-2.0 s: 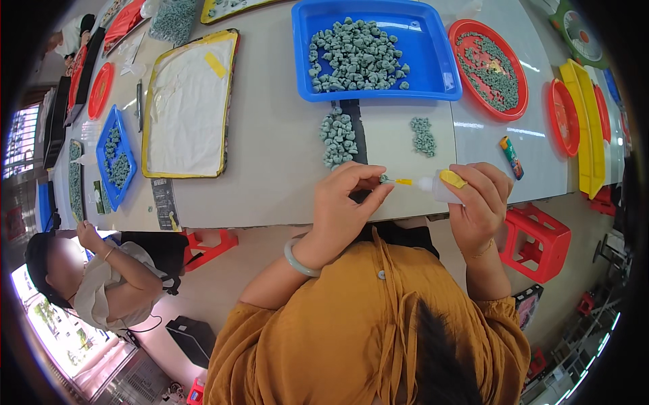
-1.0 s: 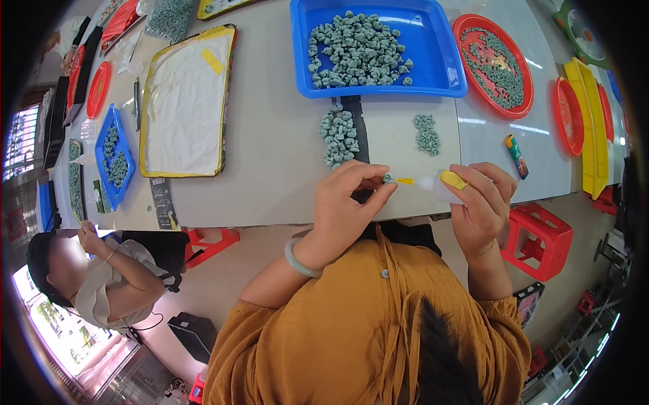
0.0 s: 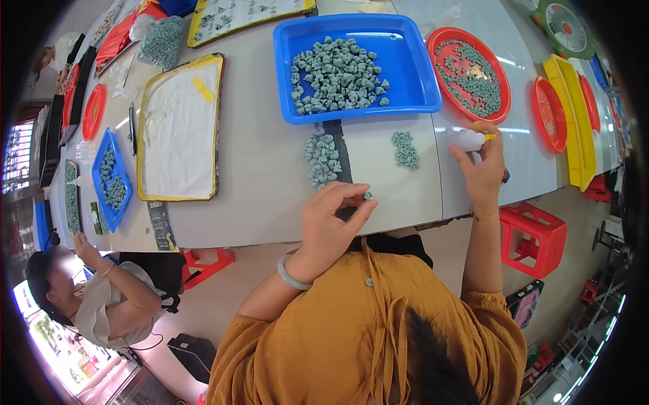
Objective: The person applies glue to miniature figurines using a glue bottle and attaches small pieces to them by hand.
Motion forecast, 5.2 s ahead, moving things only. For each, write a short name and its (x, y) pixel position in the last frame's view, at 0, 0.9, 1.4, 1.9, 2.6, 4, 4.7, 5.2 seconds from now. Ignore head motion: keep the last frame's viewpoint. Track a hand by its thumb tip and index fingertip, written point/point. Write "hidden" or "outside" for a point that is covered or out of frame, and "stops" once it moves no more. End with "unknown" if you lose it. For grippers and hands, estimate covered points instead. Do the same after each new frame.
tiny green attachment piece: hidden hidden (395, 180) (384, 193) (371, 200) hidden hidden hidden
left hand: (369, 206)/(366, 191) (369, 207)/(369, 191) (368, 205)/(368, 189) (369, 206)/(370, 188) (366, 209)/(368, 193) (326, 92)/(324, 68) (279, 175)/(279, 159) (280, 184)/(283, 170)
right hand: (455, 147)/(476, 128) (397, 188)/(401, 181) (406, 182)/(410, 177) (392, 194)/(399, 186) (376, 204)/(395, 187) outside outside outside

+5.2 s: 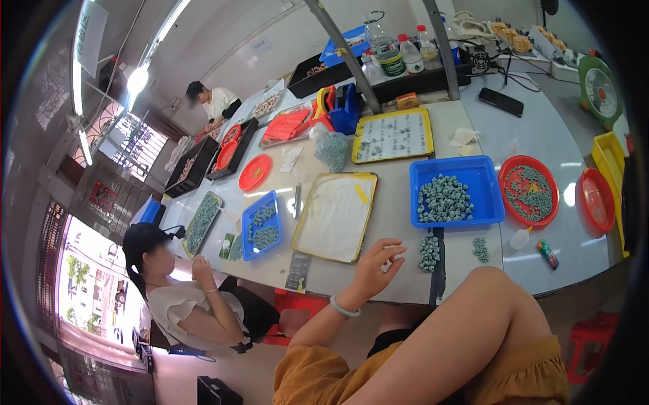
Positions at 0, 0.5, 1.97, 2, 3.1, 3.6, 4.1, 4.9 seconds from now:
left hand: (401, 261)/(405, 250) (397, 263)/(400, 253) (388, 268)/(390, 257) (388, 268)/(390, 257) (387, 274)/(388, 264) (385, 279)/(389, 269) (412, 256)/(416, 248) (404, 261)/(409, 253)
right hand: outside outside outside outside outside outside (465, 314)/(456, 306) (463, 311)/(455, 299)

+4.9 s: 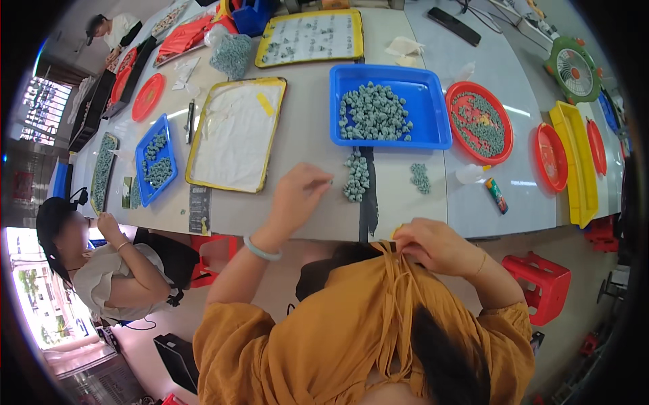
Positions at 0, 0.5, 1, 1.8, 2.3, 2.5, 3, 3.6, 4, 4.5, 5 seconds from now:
white glue bottle with yellow nozzle: (471, 174) (471, 174) (432, 208) (424, 210) (422, 211) (426, 209) (439, 198) (466, 175) stops
small green figurine: (331, 182) (372, 213) (382, 207) (382, 207) (384, 209) (383, 209) (375, 209) (382, 209) stops
tiny green attachment piece: hidden hidden hidden hidden hidden hidden hidden hidden hidden (408, 196) (388, 212)
left hand: (324, 187)/(330, 177) (367, 219)/(370, 209) (385, 215)/(384, 202) (390, 216)/(381, 204) (388, 217)/(382, 206) (388, 217)/(383, 206) (382, 216)/(376, 205) (385, 216)/(383, 203) stops
right hand: (404, 253)/(394, 239) (469, 188)/(489, 172) (424, 222)/(426, 199) (441, 213)/(433, 205) (441, 216)/(432, 207) (444, 219)/(432, 204) (442, 205)/(442, 192) (433, 200)/(440, 193) (417, 195)/(419, 189) (412, 198)/(414, 190) (392, 217)/(401, 200)

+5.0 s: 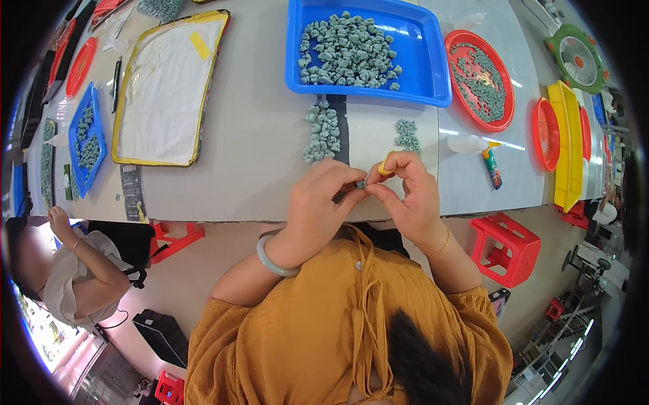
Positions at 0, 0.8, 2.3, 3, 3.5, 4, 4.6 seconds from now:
small green figurine: (361, 184) (362, 183) (361, 182) (362, 187) (363, 186) (358, 142) hidden
left hand: (361, 190)/(362, 176) (360, 195)/(363, 173) (352, 190)/(363, 173) (356, 194)/(366, 177) (356, 194)/(362, 172) (327, 152)/(326, 118) (297, 125)/(301, 116)
right hand: (371, 191)/(385, 171) (370, 188)/(390, 183) (372, 188)/(387, 182) (369, 191)/(387, 188) (368, 188)/(387, 177) (360, 152)/(373, 129) (488, 171)/(515, 164)

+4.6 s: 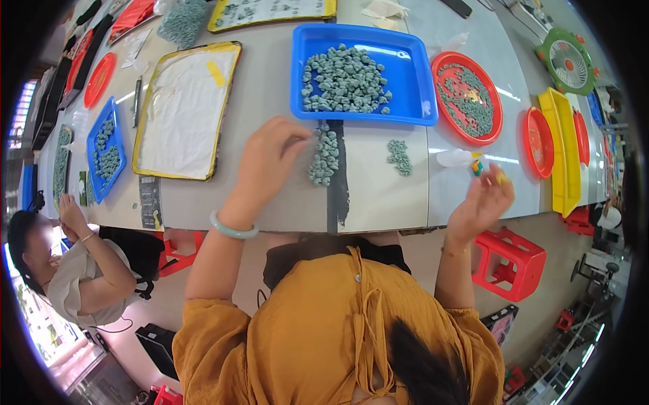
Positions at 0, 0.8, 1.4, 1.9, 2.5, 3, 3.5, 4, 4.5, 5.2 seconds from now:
white glue bottle with yellow nozzle: (455, 158) (400, 192) (409, 197) (407, 199) (409, 197) (459, 157) stops
small green figurine: hidden (349, 198) (356, 193) (356, 195) (355, 195) (353, 196) (357, 196) (366, 191) (362, 196) (352, 196)
left hand: (301, 147)/(305, 139) (350, 204)/(353, 190) (358, 203)/(355, 187) (358, 204)/(356, 188) (357, 204)/(355, 188) (353, 205)/(350, 190) (359, 205)/(354, 190) (369, 200)/(361, 187) (365, 204)/(361, 191) (353, 207)/(351, 192)
right hand: (474, 180)/(500, 171) (387, 207)/(392, 182) (426, 203)/(417, 191) (425, 206)/(417, 194) (427, 202)/(419, 196) (444, 162)/(463, 147) (396, 167)/(398, 159) (399, 173)/(397, 168) (393, 187)/(394, 185) (393, 186)/(396, 175)

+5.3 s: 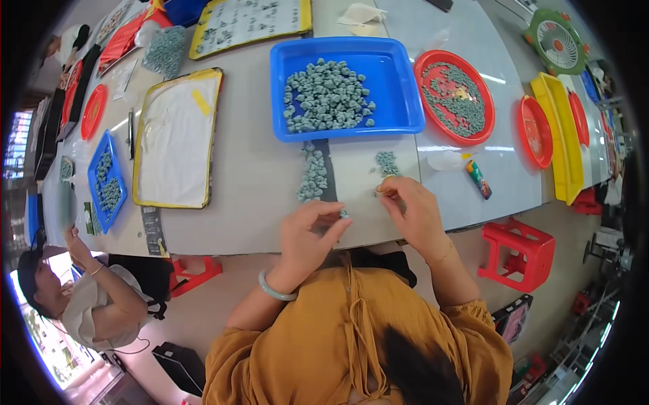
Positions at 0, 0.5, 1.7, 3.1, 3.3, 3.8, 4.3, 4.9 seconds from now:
tiny green attachment piece: (375, 194) (375, 194) (375, 194) (375, 194) (367, 200) (346, 214) (340, 214) hidden
right hand: (385, 198)/(386, 188) (378, 198)/(380, 191) (377, 193)/(380, 186) (372, 195)/(374, 189) (369, 194)/(369, 189) (359, 214)/(366, 205) (356, 218)/(363, 209) (355, 221)/(367, 204)

